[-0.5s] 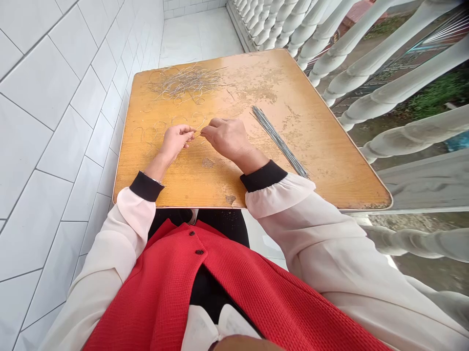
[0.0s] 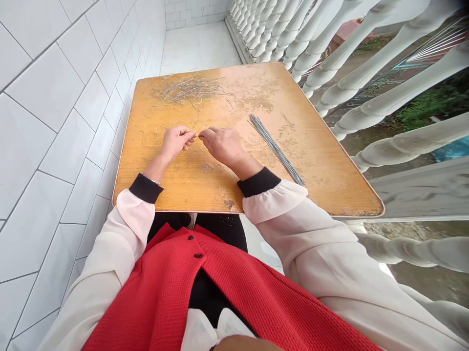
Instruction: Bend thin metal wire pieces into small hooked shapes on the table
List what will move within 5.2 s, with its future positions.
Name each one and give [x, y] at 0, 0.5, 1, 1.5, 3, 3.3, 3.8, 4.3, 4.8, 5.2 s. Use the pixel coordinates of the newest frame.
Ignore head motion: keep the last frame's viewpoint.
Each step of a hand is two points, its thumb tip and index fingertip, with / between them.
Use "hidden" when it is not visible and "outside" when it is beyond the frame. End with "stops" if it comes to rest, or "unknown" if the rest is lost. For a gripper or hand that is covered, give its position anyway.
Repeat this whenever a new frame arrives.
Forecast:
thin bent metal wire: [197, 135] [197, 136] [199, 136] [198, 138] [207, 144] [210, 145] [210, 163] [206, 161] [203, 159] [203, 156]
left hand: [194, 133]/[194, 138] [193, 131]/[193, 139] [195, 129]/[195, 137] [199, 130]/[197, 138] [198, 153]/[202, 150] [197, 159]/[200, 157] [187, 131]/[191, 120] [191, 130]/[189, 136] [188, 126]/[188, 133] [191, 123]/[190, 126]
right hand: [203, 136]/[200, 140] [203, 134]/[200, 138] [203, 133]/[201, 135] [193, 138]/[198, 141] [211, 126]/[213, 130] [209, 127]/[213, 132] [201, 146]/[199, 151] [201, 145]/[197, 149] [199, 147]/[199, 150] [201, 140]/[203, 142]

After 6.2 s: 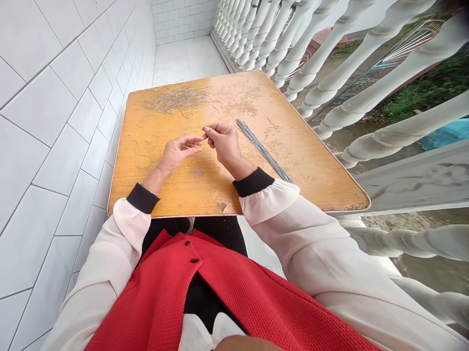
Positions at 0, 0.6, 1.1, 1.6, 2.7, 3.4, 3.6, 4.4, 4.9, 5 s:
thin bent metal wire: [204, 140] [206, 143] [198, 141] [199, 146] [202, 151] [200, 147] [200, 146] [202, 148] [208, 152] [210, 152]
left hand: [202, 149]/[202, 143] [203, 146]/[203, 148] [191, 138]/[192, 140] [193, 142]/[197, 150] [198, 156]/[199, 162] [194, 151]/[196, 156] [193, 149]/[195, 154] [194, 152]/[196, 158] [179, 138]/[183, 146] [174, 134]/[178, 142]
right hand: [201, 128]/[205, 133] [201, 128]/[204, 132] [201, 126]/[199, 131] [199, 130]/[197, 136] [201, 132]/[198, 138] [202, 132]/[200, 138] [204, 121]/[201, 137] [204, 133]/[204, 136] [209, 138]/[207, 140] [209, 139]/[208, 141]

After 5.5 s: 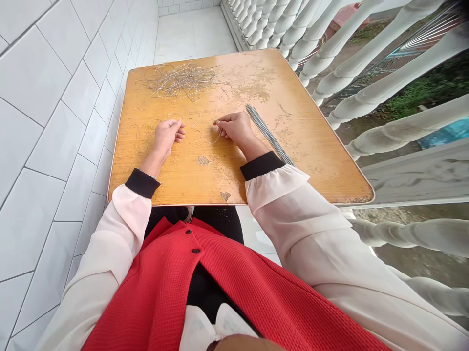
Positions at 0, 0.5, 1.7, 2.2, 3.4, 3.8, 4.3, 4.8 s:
thin bent metal wire: [216, 139] [211, 139] [214, 138] [209, 148] [208, 141] stops
thin metal wire piece: hidden hidden hidden hidden [181, 128] [182, 129] [186, 113] [200, 134]
left hand: [181, 119]/[184, 127] [203, 145]/[200, 147] [210, 142]/[200, 144] [184, 89]/[183, 102] [201, 98]/[200, 102] [204, 103]/[205, 105] [197, 93]/[197, 99] [207, 119]/[208, 118]
right hand: [217, 125]/[214, 127] [213, 123]/[212, 124] [215, 124]/[215, 124] [205, 125]/[206, 128] [206, 126]/[210, 129] [210, 124]/[204, 123] [213, 121]/[208, 122] [210, 127]/[205, 131]

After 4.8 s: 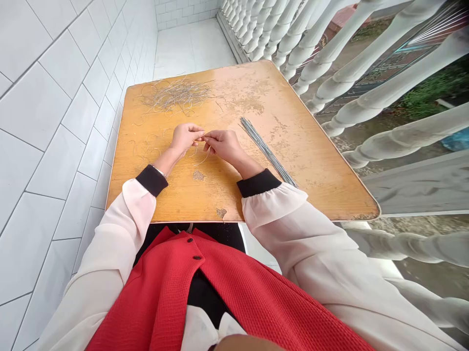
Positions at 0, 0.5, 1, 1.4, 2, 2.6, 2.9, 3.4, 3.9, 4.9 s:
thin bent metal wire: [206, 154] [205, 151] [205, 147] [204, 154] [202, 151] [206, 145] [211, 143] [211, 144] stops
left hand: [202, 133]/[202, 133] [200, 137]/[200, 138] [200, 137]/[199, 140] [197, 125]/[200, 133] [200, 136]/[200, 138] [194, 137]/[198, 143] [204, 148]/[206, 143] [207, 149]/[204, 150] [203, 137]/[203, 146] [200, 139]/[200, 146]
right hand: [205, 140]/[200, 144] [205, 138]/[205, 144] [206, 141]/[205, 145] [205, 139]/[206, 141] [205, 141]/[204, 143] [212, 129]/[212, 132] [214, 128]/[214, 131] [214, 128]/[214, 131] [210, 132]/[210, 135] [211, 133]/[213, 135]

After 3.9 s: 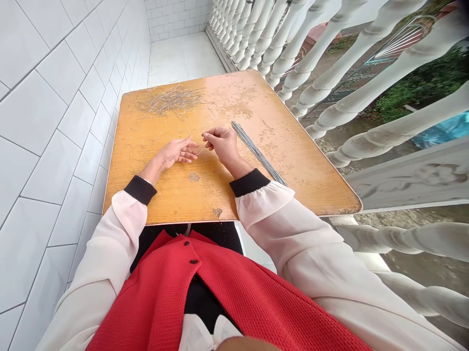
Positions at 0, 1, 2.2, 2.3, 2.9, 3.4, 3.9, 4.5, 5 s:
thin bent metal wire: [202, 148] [203, 149] [197, 157] [197, 157] [192, 154] [192, 155] [192, 152] [192, 151] [197, 147]
left hand: [197, 140]/[198, 149] [195, 143]/[195, 149] [193, 137]/[192, 141] [193, 138]/[192, 141] [187, 132]/[186, 136] [188, 130]/[186, 136] [188, 128]/[187, 134] [188, 128]/[187, 133] [196, 138]/[196, 145]
right hand: [204, 136]/[204, 138] [205, 137]/[207, 138] [195, 143]/[198, 144] [194, 145]/[196, 145] [196, 151]/[191, 150] [194, 151]/[189, 154] [194, 145]/[193, 149] [195, 143]/[195, 146] [194, 140]/[197, 142]

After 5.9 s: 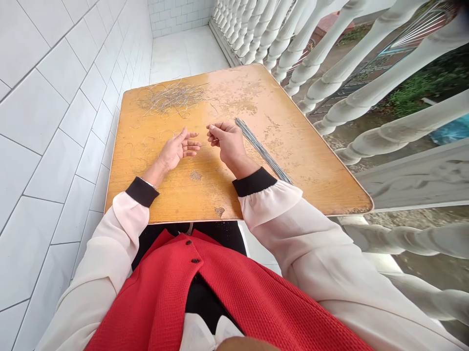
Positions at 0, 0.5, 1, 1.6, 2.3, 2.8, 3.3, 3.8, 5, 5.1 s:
left hand: [197, 129]/[198, 137] [199, 140]/[199, 142] [202, 151]/[201, 147] [186, 131]/[186, 138] [196, 140]/[198, 147] [189, 136]/[194, 142] [191, 136]/[196, 140] [198, 143]/[201, 146] [197, 153]/[199, 153] [197, 153]/[200, 153]
right hand: [207, 127]/[210, 131] [208, 126]/[211, 130] [210, 127]/[210, 129] [212, 139]/[209, 141] [201, 135]/[203, 137] [204, 135]/[206, 133] [204, 130]/[208, 131] [207, 134]/[205, 130] [203, 139]/[199, 136] [202, 140]/[198, 137]

